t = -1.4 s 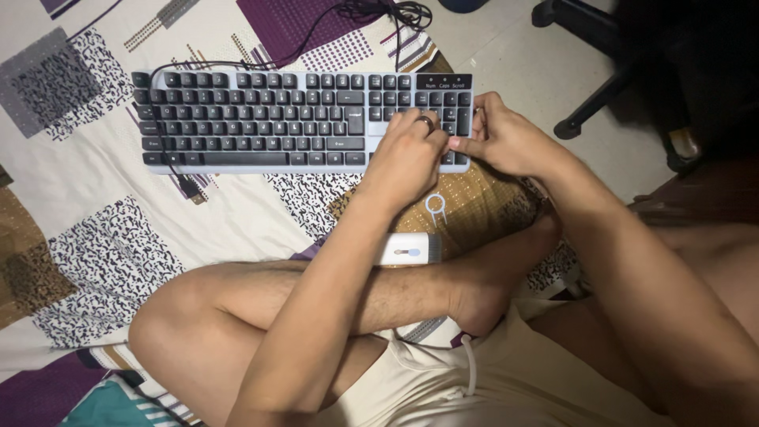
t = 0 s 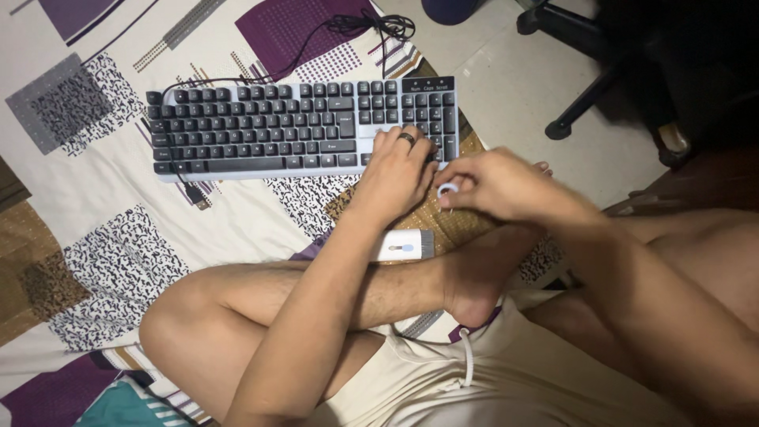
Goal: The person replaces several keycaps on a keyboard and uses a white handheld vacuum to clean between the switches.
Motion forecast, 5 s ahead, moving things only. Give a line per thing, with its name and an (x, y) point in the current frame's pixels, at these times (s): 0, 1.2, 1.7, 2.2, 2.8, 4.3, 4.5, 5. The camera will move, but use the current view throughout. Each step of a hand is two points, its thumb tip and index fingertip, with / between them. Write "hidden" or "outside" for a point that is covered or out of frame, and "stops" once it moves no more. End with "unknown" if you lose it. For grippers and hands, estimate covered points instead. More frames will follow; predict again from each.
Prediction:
light blue ring keycap puller: (447, 192) (459, 143) (453, 151) (447, 158) (448, 154) (414, 126) (412, 127) (414, 108)
white handheld keyboard cleaner: (401, 246) (401, 246) (401, 246) (401, 246) (401, 246) (401, 246) (377, 247) (473, 158)
black keycap: hidden hidden hidden hidden hidden (417, 136) (415, 137) (416, 119)
left hand: (434, 165)/(427, 149) (443, 166)/(435, 146) (443, 166)/(436, 149) (440, 165)/(434, 147) (440, 166)/(435, 146) (416, 142)/(400, 121) (415, 142)/(400, 118) (422, 125)/(402, 102)
right hand: (444, 207)/(443, 186) (459, 151)/(467, 137) (456, 160)/(462, 149) (455, 166)/(452, 152) (448, 159)/(452, 145) (440, 257)/(418, 226) (397, 267)/(383, 227) (463, 187)/(474, 141)

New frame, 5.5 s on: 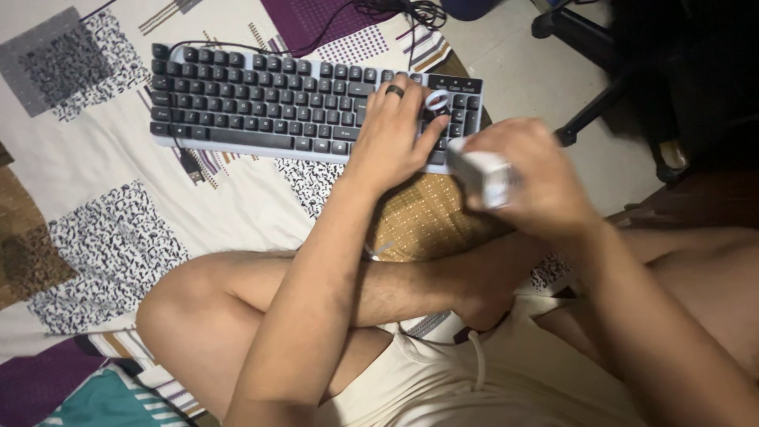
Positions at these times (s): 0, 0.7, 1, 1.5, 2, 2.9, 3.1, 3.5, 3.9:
light blue ring keycap puller: (438, 102) (437, 107) (436, 110) (432, 108) (430, 102) (477, 135) (478, 120) (486, 150) (426, 204)
white handheld keyboard cleaner: (479, 171) (503, 170) (508, 165) (529, 162) (407, 241) (434, 228) stops
black keycap: (436, 114) (435, 119) (437, 121) (434, 117) (432, 113) (465, 149) (466, 137) (443, 130) (446, 131)
left hand: (445, 120)/(425, 93) (444, 124)/(425, 100) (442, 127)/(423, 102) (438, 125)/(418, 101) (437, 120)/(418, 97) (472, 154)/(466, 126) (467, 147)/(464, 126) (450, 141)/(454, 114) (446, 142)/(448, 121)
right hand: (459, 208)/(467, 154) (479, 205)/(483, 149) (482, 193)/(488, 140) (503, 207)/(497, 163) (447, 238)/(418, 207) (481, 142)/(482, 125) (484, 132)/(486, 119) (490, 155)/(488, 152) (467, 200)/(443, 184)

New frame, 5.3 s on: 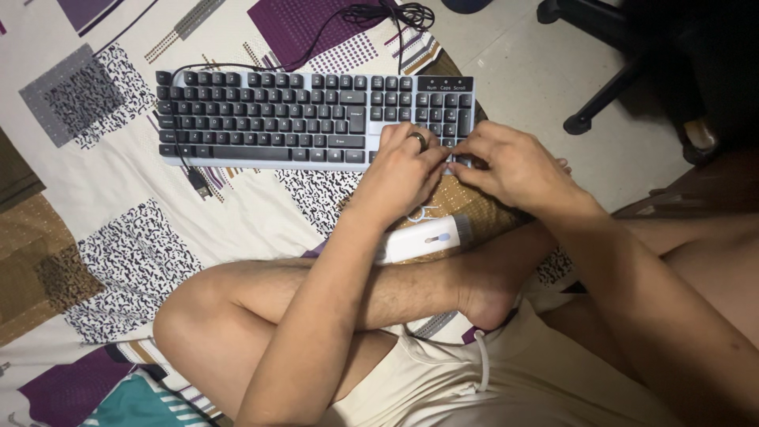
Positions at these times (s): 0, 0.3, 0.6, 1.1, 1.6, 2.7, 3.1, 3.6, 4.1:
right hand: (456, 171)/(454, 149) (455, 175)/(454, 151) (454, 175)/(453, 149) (456, 174)/(458, 158) (458, 172)/(456, 147) (453, 160)/(477, 126) stops

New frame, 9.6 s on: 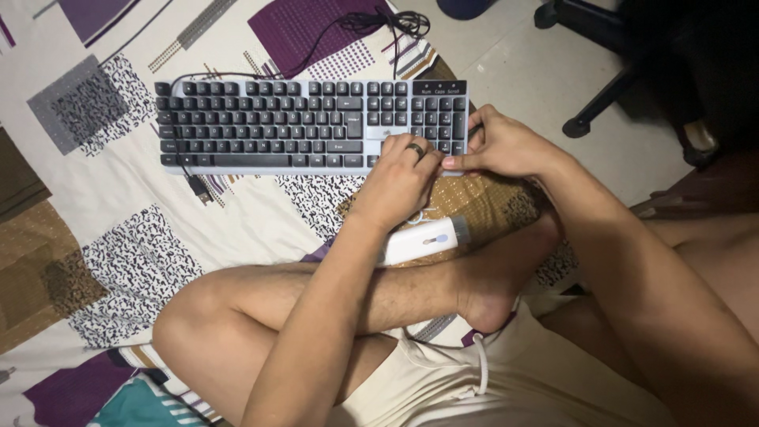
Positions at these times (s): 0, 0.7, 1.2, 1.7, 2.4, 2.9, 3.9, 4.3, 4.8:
right hand: (448, 167)/(469, 128) (448, 166)/(469, 131) (458, 145)/(467, 134) (467, 119)/(467, 127) (452, 136)/(456, 133) (448, 155)/(454, 139) stops

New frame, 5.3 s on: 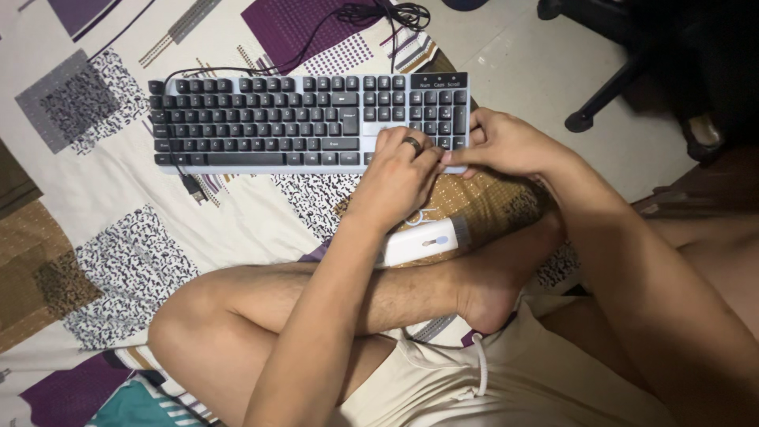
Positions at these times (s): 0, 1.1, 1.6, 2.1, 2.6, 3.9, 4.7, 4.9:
light blue ring keycap puller: (417, 218) (417, 228) (475, 91) (451, 98) (448, 101) (414, 90) (408, 78) (410, 72)
white handheld keyboard cleaner: (422, 241) (422, 241) (422, 241) (422, 241) (422, 241) (422, 241) (481, 61) (484, 67)
black keycap: (445, 96) (445, 96) (445, 96) (444, 102) (444, 109) (404, 102) hidden hidden
left hand: (443, 165)/(437, 155) (440, 121)/(438, 98) (436, 116)/(429, 98) (431, 113)/(432, 93) (430, 111)/(430, 95) (411, 107)/(396, 91) (409, 89)/(394, 68) (408, 85)/(397, 67)
right hand: (454, 154)/(459, 138) (417, 234)/(410, 222) (466, 100)/(486, 84) (449, 107)/(462, 85) (449, 114)/(460, 98) (465, 219)/(435, 187) (463, 99)/(483, 44) (456, 88)/(481, 43)

